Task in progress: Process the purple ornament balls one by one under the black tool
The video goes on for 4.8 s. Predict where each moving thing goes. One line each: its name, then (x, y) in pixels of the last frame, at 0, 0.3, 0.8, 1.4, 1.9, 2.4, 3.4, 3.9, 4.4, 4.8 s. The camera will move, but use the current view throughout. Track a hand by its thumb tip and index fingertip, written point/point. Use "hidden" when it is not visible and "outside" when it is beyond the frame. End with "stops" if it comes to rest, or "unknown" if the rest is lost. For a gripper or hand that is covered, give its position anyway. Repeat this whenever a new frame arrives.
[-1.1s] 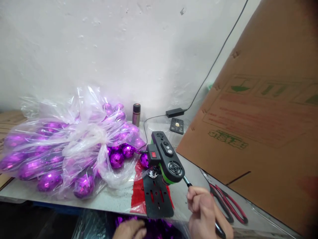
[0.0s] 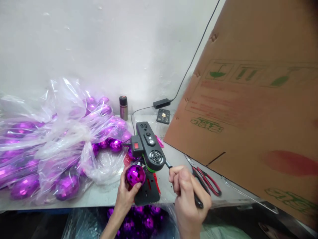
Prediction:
purple faceted ornament ball: (135, 177) (141, 182) (147, 181) (147, 180) (147, 180) (147, 180) (144, 181) (134, 215) hidden hidden
black-handled metal lever of the press tool: (183, 185) (183, 185) (184, 186) (181, 192) (181, 192) (180, 193) (169, 193) (182, 188) (178, 185) (177, 186)
left hand: (137, 180)/(129, 167) (144, 190)/(133, 173) (148, 187)/(139, 171) (150, 189)/(141, 171) (150, 189)/(141, 171) (150, 189)/(141, 171) (152, 189)/(144, 170) (147, 215)/(136, 196) (128, 186)/(127, 182) (124, 147)/(118, 139)
right hand: (183, 170)/(176, 197) (183, 172)/(177, 197) (183, 172)/(176, 198) (182, 185)/(173, 204) (184, 186)/(171, 203) (183, 187)/(169, 201) (177, 196)/(164, 204) (182, 173)/(175, 196) (181, 177)/(173, 198) (182, 178)/(173, 199)

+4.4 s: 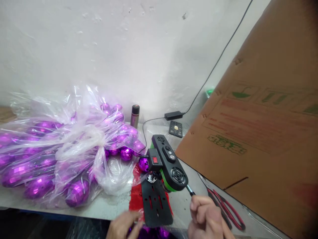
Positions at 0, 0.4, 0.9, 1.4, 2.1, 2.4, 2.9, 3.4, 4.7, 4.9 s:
purple faceted ornament ball: (126, 154) (126, 154) (126, 176) (151, 196) (157, 200) (157, 201) (157, 201) (157, 200) stops
black-handled metal lever of the press tool: (205, 212) (203, 212) (212, 213) (215, 214) (215, 217) (212, 217) (208, 220) (207, 221) (204, 220) (197, 221)
left hand: (137, 201)/(136, 195) (133, 156)/(127, 147) (127, 176)/(121, 166) (153, 206)/(145, 181) (159, 214)/(155, 184) (159, 212)/(154, 185) (159, 210)/(155, 185) (159, 209)/(155, 185) stops
right hand: (208, 203)/(198, 226) (210, 204)/(198, 227) (212, 197)/(202, 224) (212, 195)/(205, 225) (213, 200)/(204, 229) (212, 203)/(203, 230) (214, 209)/(195, 231) (214, 211)/(194, 230) (211, 214)/(194, 232) (205, 220)/(187, 233)

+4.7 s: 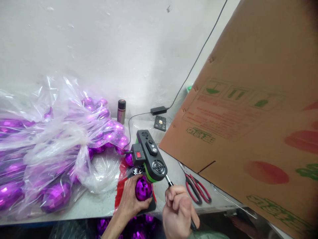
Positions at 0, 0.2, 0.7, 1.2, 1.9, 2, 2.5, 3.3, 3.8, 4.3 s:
purple faceted ornament ball: (121, 149) (121, 149) (121, 149) (121, 149) (119, 149) (117, 150) (109, 165) (133, 183) (144, 190) (141, 189)
black-handled metal lever of the press tool: (180, 202) (175, 204) (187, 195) (179, 195) (178, 198) (178, 199) (180, 202) (187, 195) (186, 197) (186, 198)
left hand: (145, 197)/(142, 177) (146, 197)/(142, 177) (146, 198)/(141, 176) (127, 201)/(128, 189) (118, 154)/(127, 147) (114, 156)/(123, 147) (114, 169)/(107, 155) (132, 183)/(124, 174) (145, 199)/(137, 177) (143, 196)/(134, 175)
right hand: (186, 196)/(172, 213) (181, 202)/(167, 216) (186, 182)/(178, 207) (182, 189)/(172, 211) (181, 193)/(170, 210) (181, 193)/(170, 209) (183, 193)/(171, 211) (187, 180)/(179, 206) (183, 185)/(177, 206) (184, 185)/(177, 208)

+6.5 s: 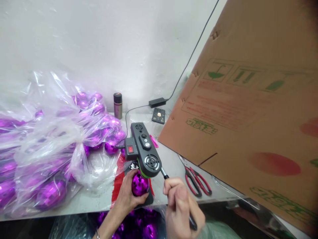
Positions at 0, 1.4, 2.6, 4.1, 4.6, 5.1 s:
purple faceted ornament ball: (111, 147) (111, 147) (111, 147) (111, 147) (111, 146) (107, 171)
left hand: (143, 193)/(137, 171) (144, 193)/(138, 171) (143, 191)/(137, 171) (119, 184)/(119, 182) (118, 148)/(115, 141) (99, 164)/(107, 165)
right hand: (180, 187)/(169, 210) (181, 192)/(166, 212) (179, 189)/(168, 209) (182, 183)/(170, 207) (179, 181)/(169, 205) (179, 180)/(170, 204)

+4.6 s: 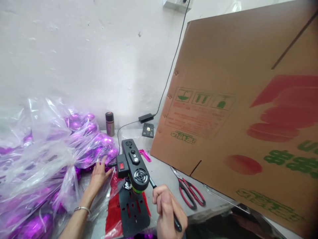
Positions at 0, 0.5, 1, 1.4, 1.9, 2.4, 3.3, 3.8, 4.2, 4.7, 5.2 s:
purple faceted ornament ball: (104, 165) (99, 193) (123, 204) (131, 205) (134, 204) (134, 204) (134, 203) (135, 202) (135, 203) hidden hidden
black-handled metal lever of the press tool: (165, 204) (165, 203) (165, 201) (165, 201) (166, 204) (164, 209) (163, 211) (160, 212) (162, 212) (164, 209) (162, 209)
left hand: (111, 167)/(108, 159) (91, 187)/(99, 186) (126, 209)/(118, 192) (134, 213)/(127, 190) (138, 213)/(131, 190) stops
right hand: (165, 191)/(159, 218) (164, 190)/(160, 216) (164, 185)/(159, 213) (164, 187)/(160, 216) (164, 192)/(160, 219) (166, 199)/(157, 222) (166, 203)/(155, 225) (165, 213)/(153, 229) (166, 205)/(156, 225) (165, 198)/(157, 221) (163, 199)/(157, 221)

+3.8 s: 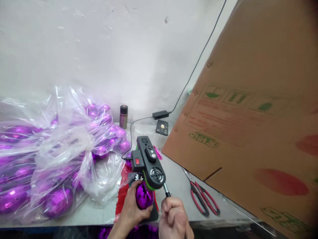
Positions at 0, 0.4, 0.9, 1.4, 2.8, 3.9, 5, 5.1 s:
purple faceted ornament ball: (130, 161) (130, 161) (130, 161) (128, 162) (142, 204) (144, 197) stops
black-handled metal lever of the press tool: (174, 212) (178, 213) (181, 210) (179, 210) (185, 207) (182, 211) stops
right hand: (181, 214)/(165, 226) (184, 207)/(170, 223) (183, 200)/(172, 220) (181, 201)/(171, 220) (184, 193)/(177, 218) (186, 203)/(172, 222) (184, 204)/(173, 225) (184, 204)/(173, 225)

